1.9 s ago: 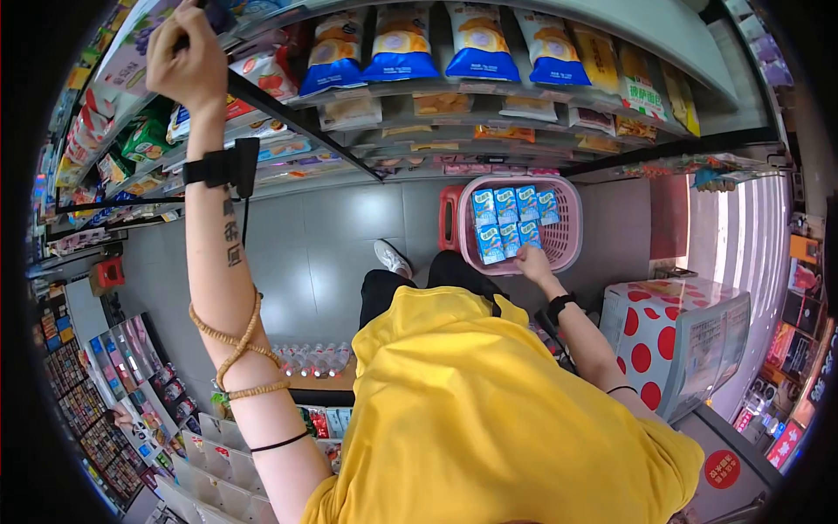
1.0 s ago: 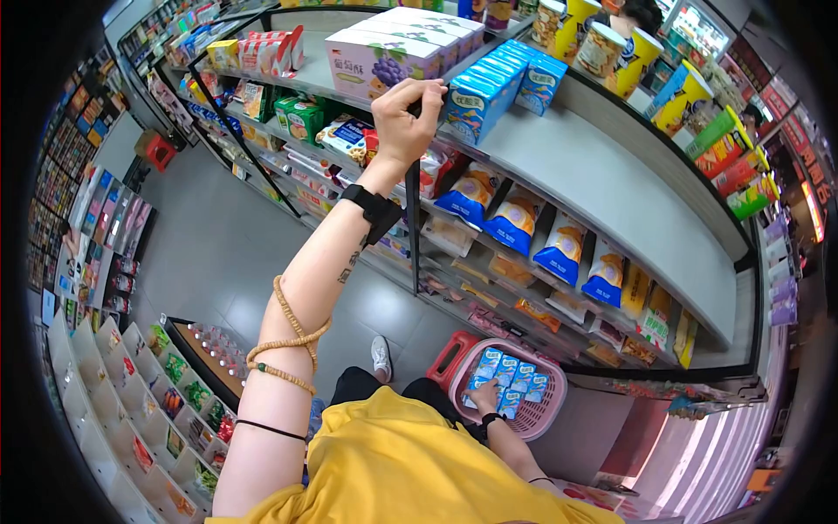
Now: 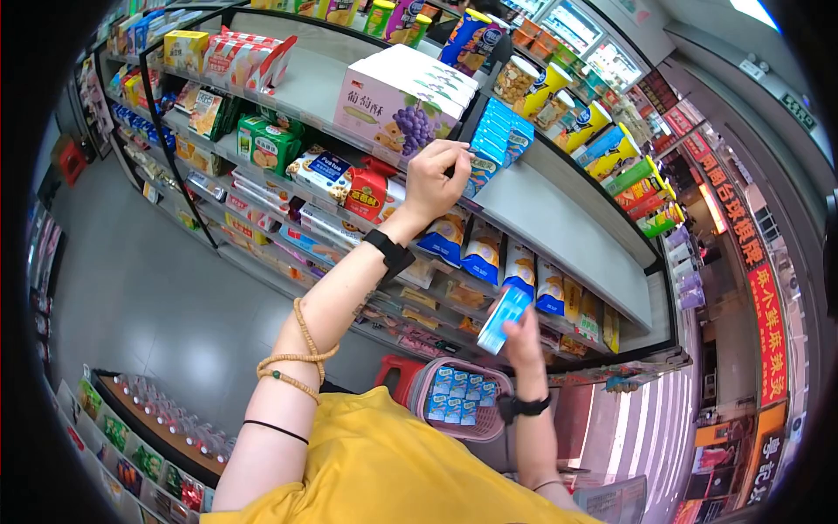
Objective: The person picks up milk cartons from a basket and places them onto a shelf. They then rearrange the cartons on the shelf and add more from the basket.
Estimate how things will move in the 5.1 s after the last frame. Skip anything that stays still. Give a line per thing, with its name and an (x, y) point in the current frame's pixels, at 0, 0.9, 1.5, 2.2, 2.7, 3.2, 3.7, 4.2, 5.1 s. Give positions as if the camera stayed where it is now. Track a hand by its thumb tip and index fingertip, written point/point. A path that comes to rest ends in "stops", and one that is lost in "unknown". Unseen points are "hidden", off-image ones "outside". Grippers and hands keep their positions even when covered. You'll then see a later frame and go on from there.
blue milk carton: (504, 320) (521, 160) (515, 146) (511, 147) stops
right hand: (503, 322)/(506, 292) (500, 166)/(540, 161) (497, 159)/(531, 156) (509, 164)/(530, 157) (498, 177)/(519, 161) (550, 192)/(574, 154) (613, 403)/(639, 363) (543, 380)/(559, 372) (446, 434)/(446, 431)

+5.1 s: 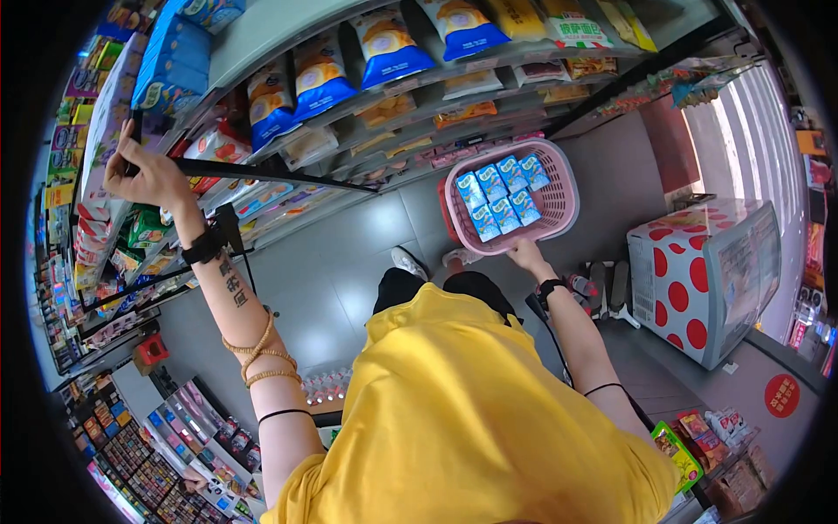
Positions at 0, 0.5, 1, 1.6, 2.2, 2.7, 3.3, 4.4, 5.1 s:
blue milk carton: (525, 207) (525, 207) (525, 207) (522, 204) (524, 210) (537, 199) (216, 130) (206, 18) (208, 21)
right hand: (509, 252)/(509, 247) (525, 212)/(533, 194) (519, 218)/(532, 199) (518, 219)/(530, 201) (524, 222)/(533, 213) (540, 222)/(546, 205) (259, 154)/(221, 103) (225, 30)/outside (235, 29)/outside

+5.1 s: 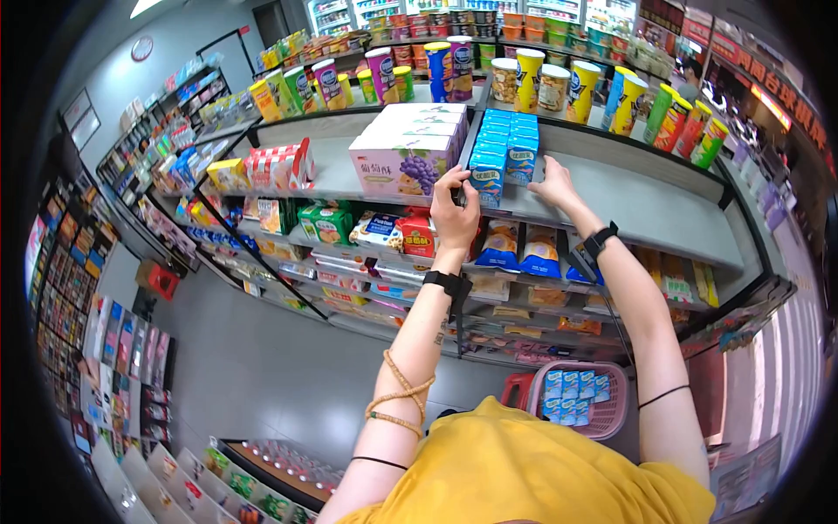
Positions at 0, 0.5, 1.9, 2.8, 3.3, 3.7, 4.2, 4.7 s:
blue milk carton: (601, 388) (601, 388) (601, 388) (601, 388) (601, 385) (605, 385) (592, 376) (566, 219)
right hand: (529, 184)/(543, 156) (596, 203)/(602, 202) (570, 427)/(571, 424) (592, 400)/(609, 388) (592, 397)/(607, 386) (600, 396)/(613, 388) (591, 391)/(590, 371) (572, 226)/(567, 193)

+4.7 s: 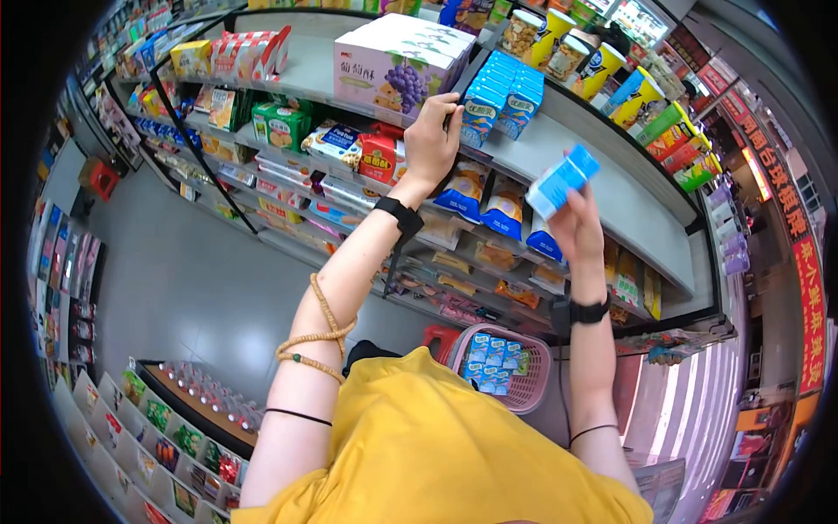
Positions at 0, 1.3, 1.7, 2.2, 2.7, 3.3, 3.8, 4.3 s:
blue milk carton: (563, 182) (513, 121) (522, 111) stops
left hand: (461, 110)/(453, 107) (466, 111)/(460, 108) (467, 111)/(460, 110) (464, 111)/(455, 109) (456, 107)/(435, 103) (460, 110)/(439, 107) (462, 110)/(444, 106) (467, 113)/(447, 109)
right hand: (568, 191)/(567, 157) (501, 141)/(523, 125) (552, 157)/(569, 144) (485, 396)/(485, 393) (490, 389)/(503, 383) (479, 385)/(493, 382) stops

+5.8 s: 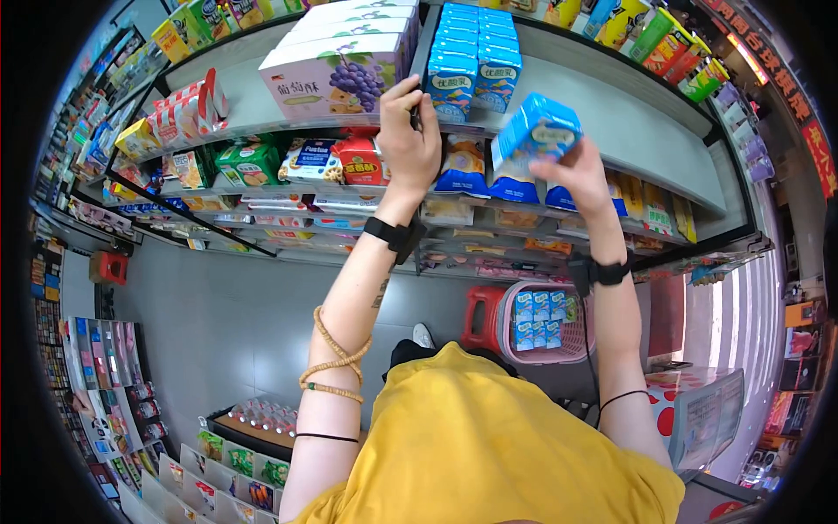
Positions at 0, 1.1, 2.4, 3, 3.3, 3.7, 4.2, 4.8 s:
blue milk carton: (537, 136) (493, 98) (497, 82) (494, 98) stops
right hand: (533, 168)/(537, 125) (492, 122)/(514, 104) (450, 94)/(439, 54) (439, 504)/(456, 437) (496, 412)/(509, 381) (513, 367)/(516, 356) (531, 353)/(537, 343) (513, 341)/(536, 327)

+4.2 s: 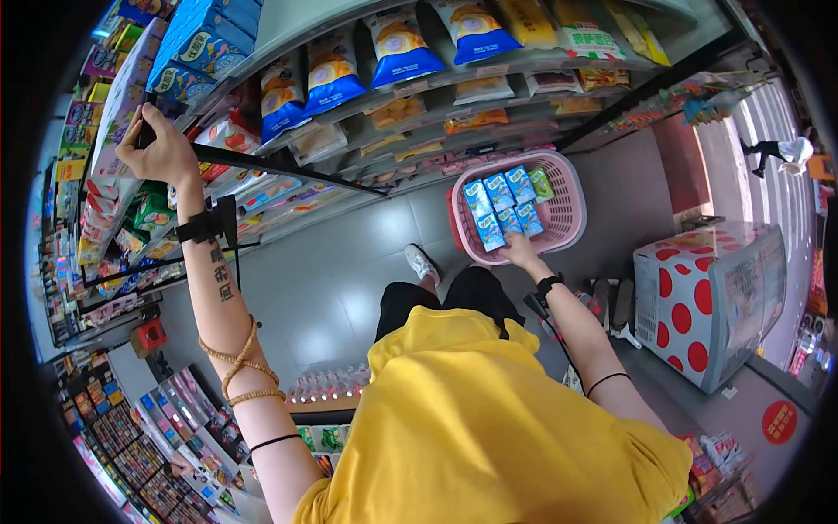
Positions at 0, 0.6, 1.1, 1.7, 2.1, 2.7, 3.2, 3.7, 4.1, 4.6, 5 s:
blue milk carton: (490, 232) (488, 227) (493, 230) (313, 117) outside outside stops
left hand: (149, 102)/(144, 124) (142, 111)/(135, 129) (136, 120)/(130, 134) (136, 124)/(132, 133) (138, 124)/(133, 132) stops
right hand: (501, 252)/(507, 238) (478, 243)/(501, 219) (489, 249)/(511, 221) (323, 160)/(333, 67) (257, 5)/outside outside outside outside (407, 214)/(407, 206) (499, 258)/(501, 251) (508, 256)/(511, 253)

